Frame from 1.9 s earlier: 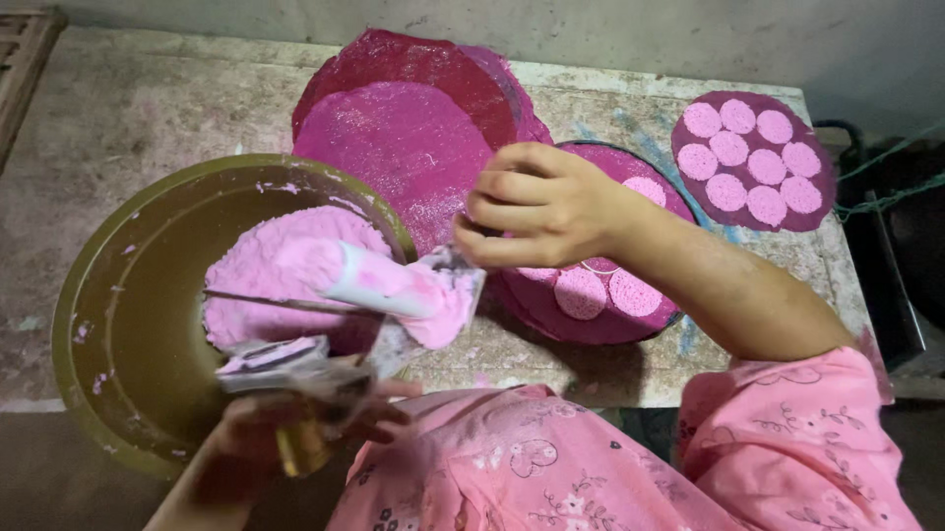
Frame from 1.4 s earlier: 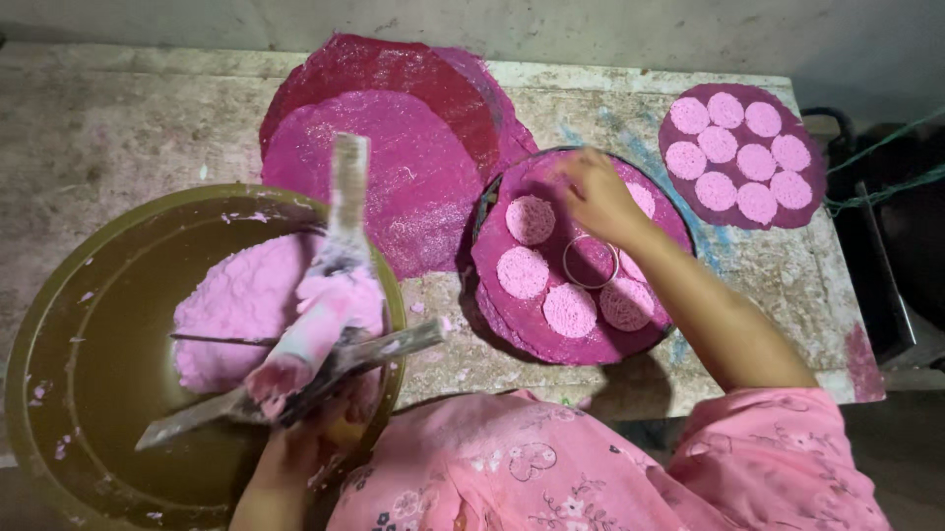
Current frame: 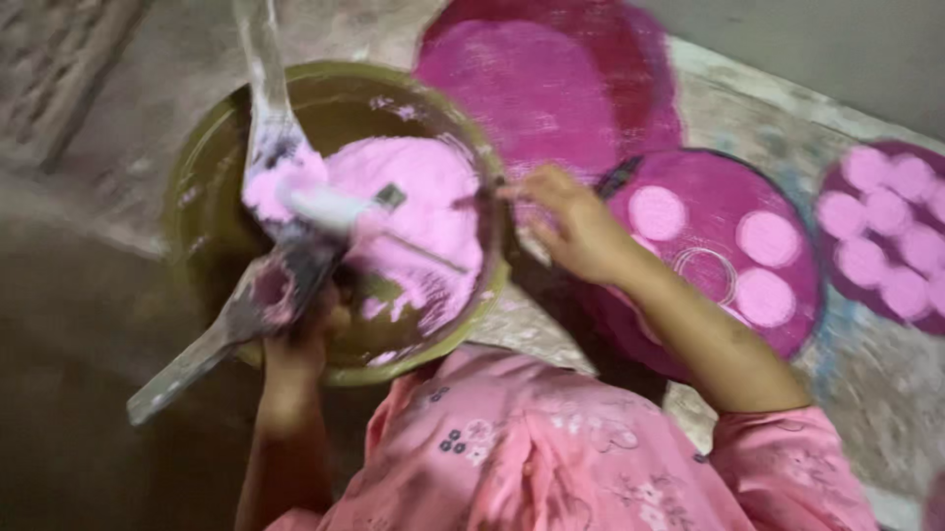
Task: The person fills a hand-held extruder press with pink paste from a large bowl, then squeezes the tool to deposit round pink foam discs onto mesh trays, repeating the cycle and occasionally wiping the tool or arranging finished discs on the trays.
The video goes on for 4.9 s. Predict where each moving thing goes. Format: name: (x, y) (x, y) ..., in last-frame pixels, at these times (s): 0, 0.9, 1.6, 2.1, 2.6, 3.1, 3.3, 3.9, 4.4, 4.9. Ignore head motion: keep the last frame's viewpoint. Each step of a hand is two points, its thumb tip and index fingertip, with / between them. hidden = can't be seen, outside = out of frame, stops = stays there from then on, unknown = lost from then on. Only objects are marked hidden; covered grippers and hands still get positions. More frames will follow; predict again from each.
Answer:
hand extruder press with brass barrel: (281, 251) (278, 273) (285, 271) (251, 250) (388, 228) (280, 176) (287, 174) (369, 199) (343, 219) (325, 207)
large olive-green bowl: (337, 221) (317, 220) stops
metal spatula: (421, 251) hidden (375, 282) (378, 278) (365, 277) (354, 277) (403, 187) (442, 190) (415, 222) (380, 178)
lump of pink dough: (406, 221) (360, 219) (329, 230) stops
left hand: (331, 292)/(322, 284) (310, 267)/(266, 236) (318, 265)/(268, 232) (264, 242)/(208, 209) (397, 249)/(372, 199) (299, 182)/(247, 143) (339, 198)/(267, 140) (377, 221)/(340, 163) (364, 245)/(326, 175) (353, 215)/(322, 170)
right hand: (527, 225)/(505, 195) (449, 264)/(436, 248) (478, 281)/(432, 262) (517, 247)/(450, 232) (425, 258)/(414, 245) (423, 259)/(389, 225) (458, 208)/(434, 183) (427, 215)/(432, 204) (418, 238)/(400, 216) (458, 188)/(427, 174)

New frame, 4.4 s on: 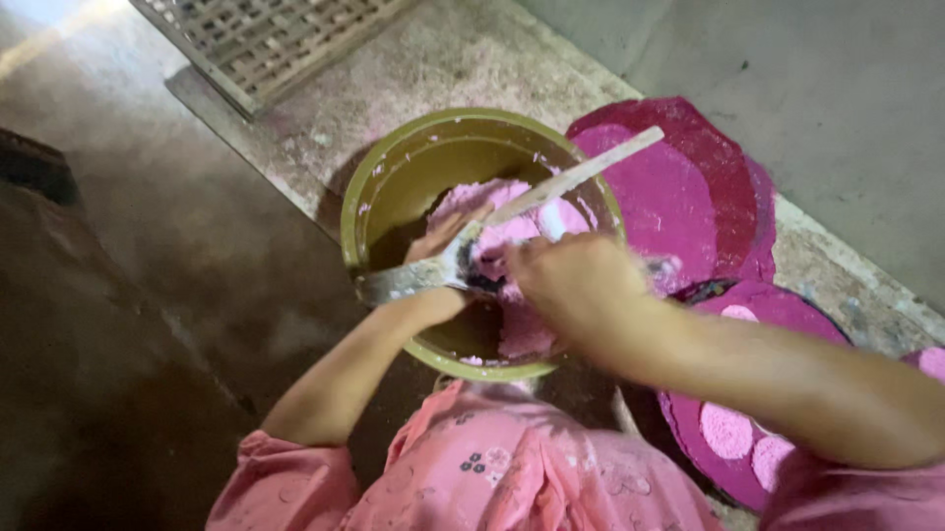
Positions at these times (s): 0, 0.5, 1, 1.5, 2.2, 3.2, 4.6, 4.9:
hand extruder press with brass barrel: (480, 248) (467, 234) (467, 239) (456, 225) (447, 184) (602, 352) (812, 433) (779, 399)
metal spatula: (591, 265) (581, 226) (564, 231) (592, 251) (524, 246) (526, 265) stops
left hand: (483, 275)/(485, 210) (485, 248)/(479, 205) (475, 245)/(462, 188) (465, 244)/(455, 208) (452, 207)/(431, 147) (563, 385)/(584, 351) (757, 316)/(791, 312) (735, 286)/(754, 287)
right hand: (550, 284)/(540, 261) (609, 255)/(583, 237) (637, 258)/(612, 236) (575, 278)/(562, 249) (527, 250)/(515, 222) (706, 396)/(706, 377) (881, 499)/(805, 513) (826, 456)/(779, 509)

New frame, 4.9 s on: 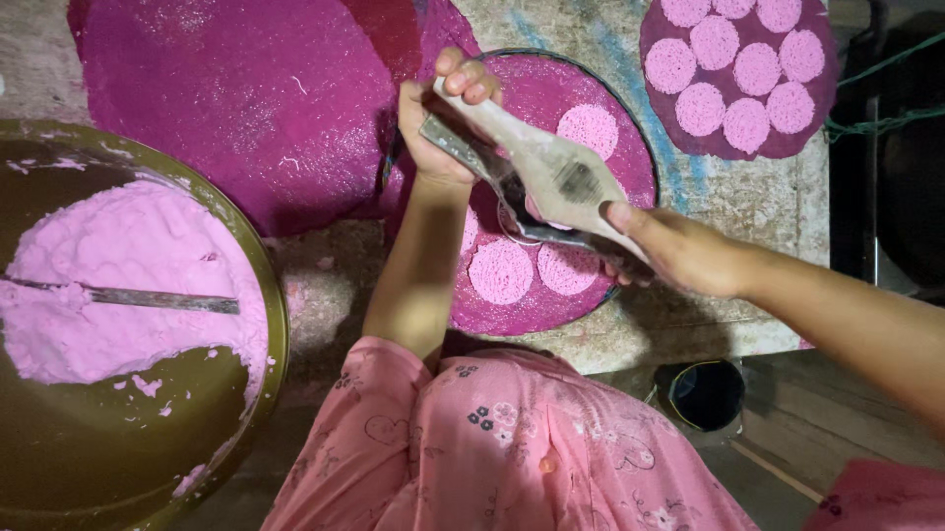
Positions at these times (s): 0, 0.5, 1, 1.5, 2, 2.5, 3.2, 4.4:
hand extruder press with brass barrel: (549, 180) (569, 161) (570, 180) (555, 150) (694, 198) (754, 224) (783, 245) (702, 214)
white ring mould: (529, 215) (529, 215) (529, 215) (529, 215) (529, 215) (531, 203) (516, 96) (458, 183)
left hand: (426, 77)/(438, 65) (467, 48)/(483, 45) (459, 69)/(484, 61) (444, 26)/(477, 26) (531, 247)/(521, 158) (528, 239)/(528, 155) (463, 61)/(481, 28) (473, 222)/(413, 122)
right hand: (619, 207)/(614, 274) (632, 200)/(633, 233) (632, 197)/(637, 263) (615, 187)/(610, 211) (731, 281)/(662, 210) (774, 310)/(710, 269) (786, 328)/(737, 268) (735, 282)/(665, 265)

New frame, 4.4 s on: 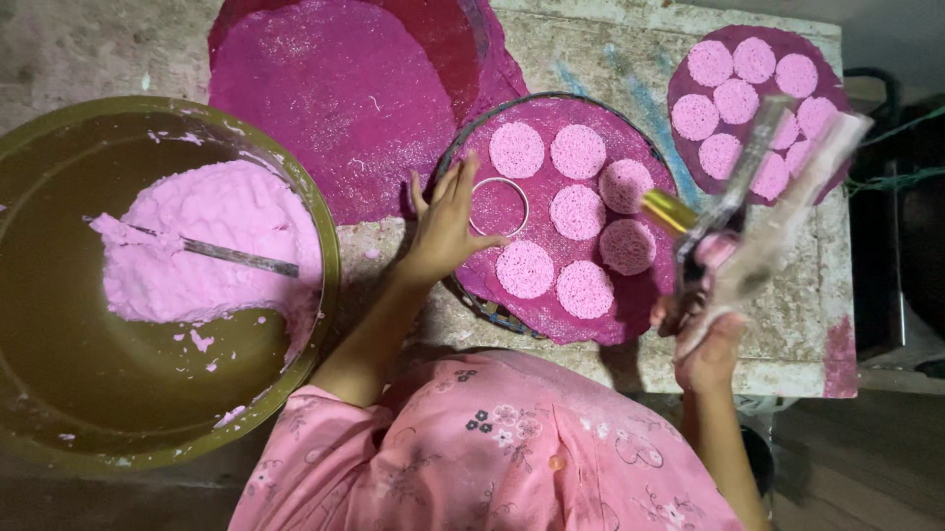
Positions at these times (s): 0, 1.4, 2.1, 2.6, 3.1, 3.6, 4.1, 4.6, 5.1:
hand extruder press with brass barrel: (723, 251) (499, 170) (515, 168) (543, 151) (689, 171) (594, 111) (341, 108) stops
white ring mould: (498, 208) (493, 212) (493, 212) (493, 212) (496, 212) (443, 204) (401, 309) stops
left hand: (507, 245)/(465, 151) (367, 83)/(407, 109) (394, 82)/(427, 106) (487, 192)/(470, 132) (500, 248)/(468, 150) (462, 242)/(417, 154) (415, 324)/(385, 267) (461, 162)/(451, 137) (470, 134)/(462, 128)
right hand: (755, 314)/(687, 299) (537, 192)/(544, 194) (557, 183)/(566, 200) (607, 212)/(573, 213) (715, 247)/(655, 247) (613, 176)/(584, 187) (340, 149)/(340, 100) (678, 217)/(688, 215) (673, 210)/(678, 212)

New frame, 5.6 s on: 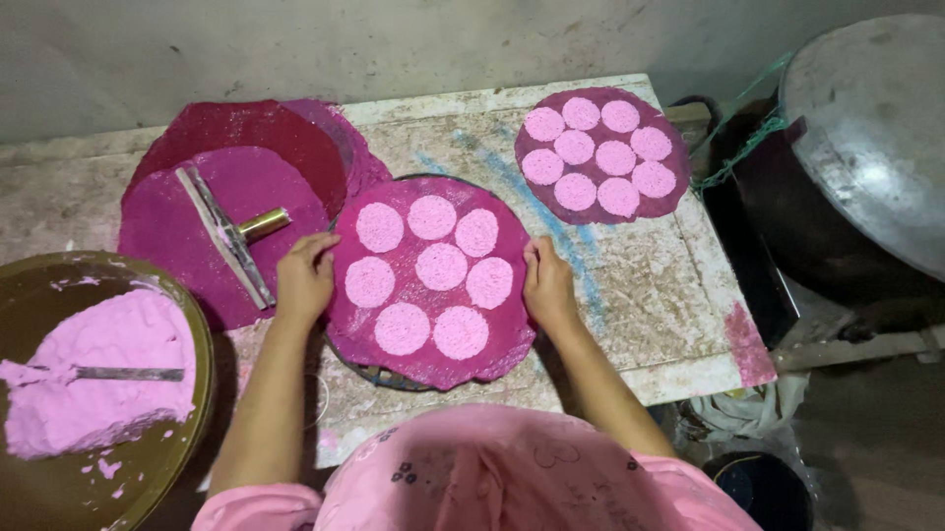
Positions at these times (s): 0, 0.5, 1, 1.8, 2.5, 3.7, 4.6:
hand extruder press with brass barrel: (230, 236) (230, 236) (230, 236) (230, 236) (299, 185) outside outside
white ring mould: (313, 400) (313, 400) (313, 400) (313, 400) (339, 382) (388, 316) (388, 316)
magenta mesh sheet with pink discs: (431, 277) (571, 233) (622, 232) stops
plain magenta mesh sheet: hidden (454, 288) (454, 288) (427, 276) (435, 265) stops
left hand: (336, 243)/(345, 225) (481, 185)/(505, 149) (528, 196)/(539, 170) (293, 410)/(285, 387) (321, 381)/(310, 379) outside (9, 492)/outside
right hand: (527, 246)/(528, 244) (698, 212)/(696, 212) (722, 292)/(721, 287) (289, 267)/(291, 248) (310, 242)/(324, 217) outside outside

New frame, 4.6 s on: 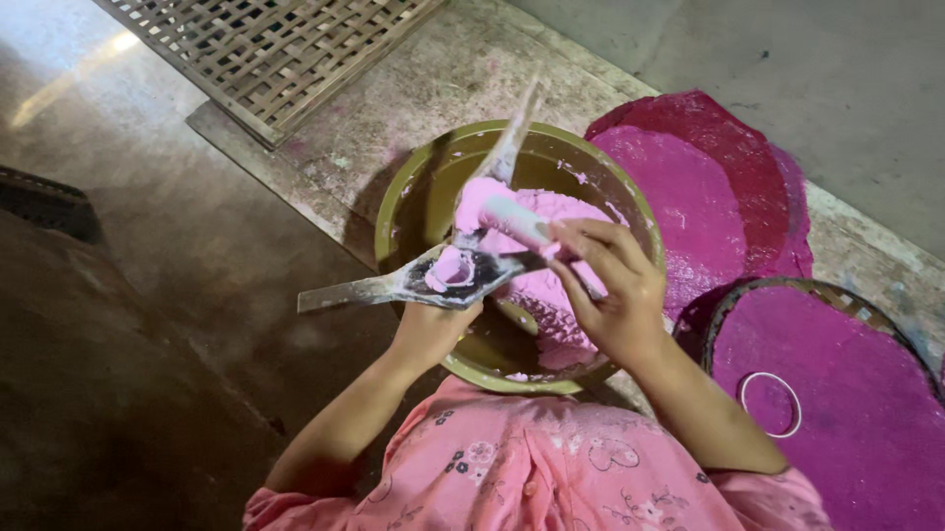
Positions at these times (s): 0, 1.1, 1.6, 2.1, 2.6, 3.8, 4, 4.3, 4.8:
hand extruder press with brass barrel: (465, 251) (390, 272) (376, 240) (366, 259) (383, 275) (375, 281) (382, 291) (383, 284) (382, 263)
metal spatula: (556, 277) (556, 277) (556, 277) (593, 242) hidden (645, 260) stops
lump of pink dough: (554, 265) (554, 265) (554, 265) (554, 265) (554, 265) (512, 329) (537, 317) (537, 316) (525, 311)
left hand: (478, 297)/(477, 282) (433, 307)/(433, 290) (415, 269)/(414, 267) (402, 281)/(399, 283) (411, 292)/(406, 279) (409, 302)/(406, 283) (416, 308)/(410, 285) (416, 301)/(408, 279) (415, 291)/(414, 287)
right hand: (554, 261)/(557, 226) (653, 344)/(632, 329) (530, 410)/(539, 383) (622, 260)/(621, 251) (561, 244)/(562, 201) (432, 244)/(434, 252) (419, 325)/(417, 297) (432, 327)/(415, 286) (516, 390)/(475, 380)

